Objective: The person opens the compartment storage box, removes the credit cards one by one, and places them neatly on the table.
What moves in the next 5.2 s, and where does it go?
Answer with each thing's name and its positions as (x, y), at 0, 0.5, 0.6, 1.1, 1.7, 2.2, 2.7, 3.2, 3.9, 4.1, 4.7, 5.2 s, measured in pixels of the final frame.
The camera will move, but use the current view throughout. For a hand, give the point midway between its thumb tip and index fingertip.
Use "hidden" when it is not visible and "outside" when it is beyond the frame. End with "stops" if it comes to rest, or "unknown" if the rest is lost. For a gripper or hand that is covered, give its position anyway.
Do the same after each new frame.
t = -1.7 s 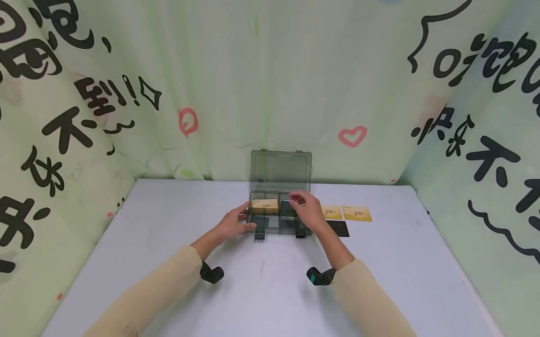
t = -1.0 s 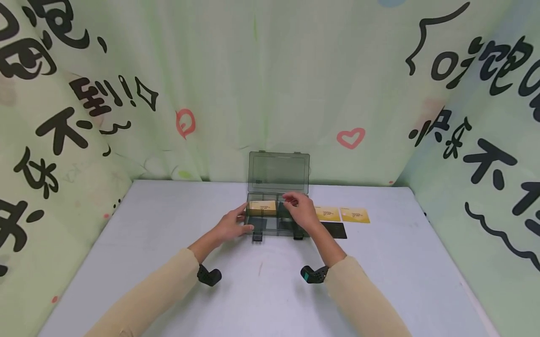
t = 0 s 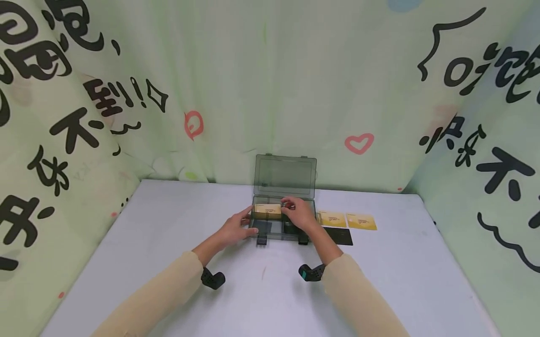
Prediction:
yellow credit card: (268, 212) (268, 212) (268, 212) (269, 211) (268, 211) (268, 208) (269, 206) (273, 201) (283, 198) (285, 199) (289, 202) (291, 205)
right hand: (287, 205) (284, 205) (284, 205) (282, 206) (282, 207) (285, 205) (286, 204) (291, 199) (300, 196) (303, 196) (306, 198) (309, 200)

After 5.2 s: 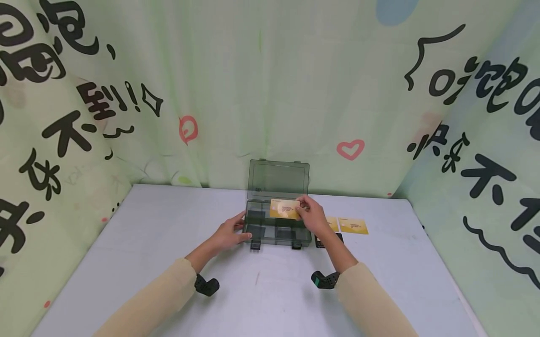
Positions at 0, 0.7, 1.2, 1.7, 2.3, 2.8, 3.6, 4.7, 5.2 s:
yellow credit card: (285, 209) (292, 210) (295, 210) (300, 212) (307, 214) (314, 216) (324, 219) (339, 226) (344, 230)
right hand: (302, 204) (309, 205) (311, 205) (316, 207) (323, 208) (330, 210) (340, 214) (354, 219) (361, 224)

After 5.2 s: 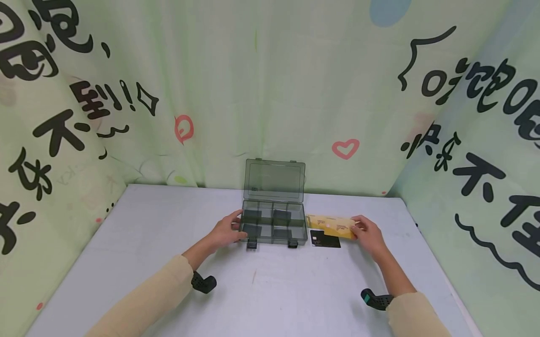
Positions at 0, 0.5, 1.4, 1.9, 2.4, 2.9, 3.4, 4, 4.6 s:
yellow credit card: (340, 228) (349, 231) (356, 238) (354, 241) stops
left hand: (253, 221) (253, 220) (253, 220) (253, 220) (253, 221) (253, 220) (253, 221) (242, 212) (235, 204)
right hand: (356, 222) (365, 226) (372, 230) (367, 234) (367, 235) (365, 236) (366, 234) (355, 218) (347, 214)

